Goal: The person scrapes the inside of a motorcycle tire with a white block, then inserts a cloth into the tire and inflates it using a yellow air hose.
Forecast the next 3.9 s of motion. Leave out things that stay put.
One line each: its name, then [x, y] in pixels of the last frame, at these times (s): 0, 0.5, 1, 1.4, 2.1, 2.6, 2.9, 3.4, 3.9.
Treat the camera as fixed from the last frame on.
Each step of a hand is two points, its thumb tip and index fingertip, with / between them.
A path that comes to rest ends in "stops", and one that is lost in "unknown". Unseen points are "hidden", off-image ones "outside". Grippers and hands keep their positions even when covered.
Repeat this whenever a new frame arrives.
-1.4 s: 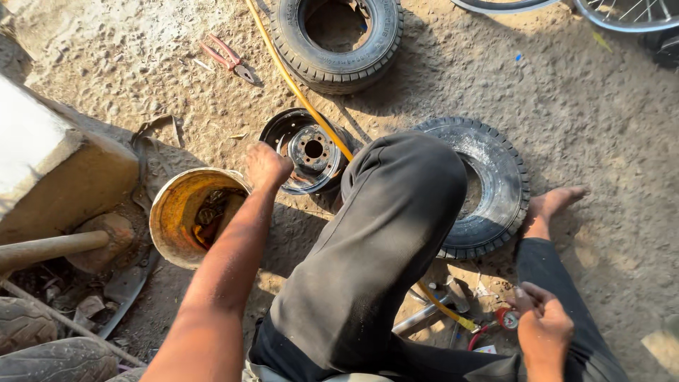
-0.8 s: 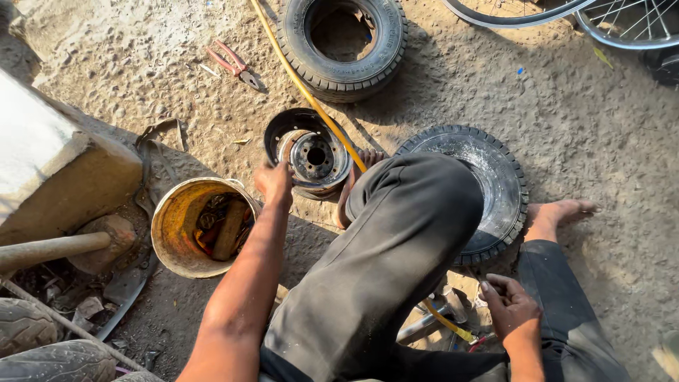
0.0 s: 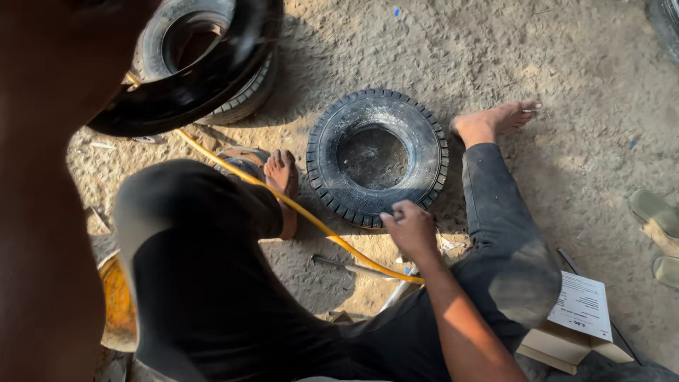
black metal wheel rim ring: [175, 53] [314, 70] [341, 101] [400, 178] [372, 187] [371, 178] [378, 159] [389, 157] [388, 157]
left hand: [144, 45]/[129, 35] [309, 15]/outside [364, 70]/[375, 51] [360, 159]/[373, 142] [344, 167]/[353, 162] [335, 151]/[338, 147] [351, 123]/[351, 118] [374, 121]/[387, 111] [357, 130]/[342, 100]
right hand: [382, 217]/[393, 210] [320, 202]/[346, 161] [376, 198]/[388, 164] [427, 197]/[435, 183] [398, 210]/[404, 197] [398, 204]/[405, 210] [400, 191]/[402, 206] [391, 197]/[389, 204] [430, 187]/[448, 209]

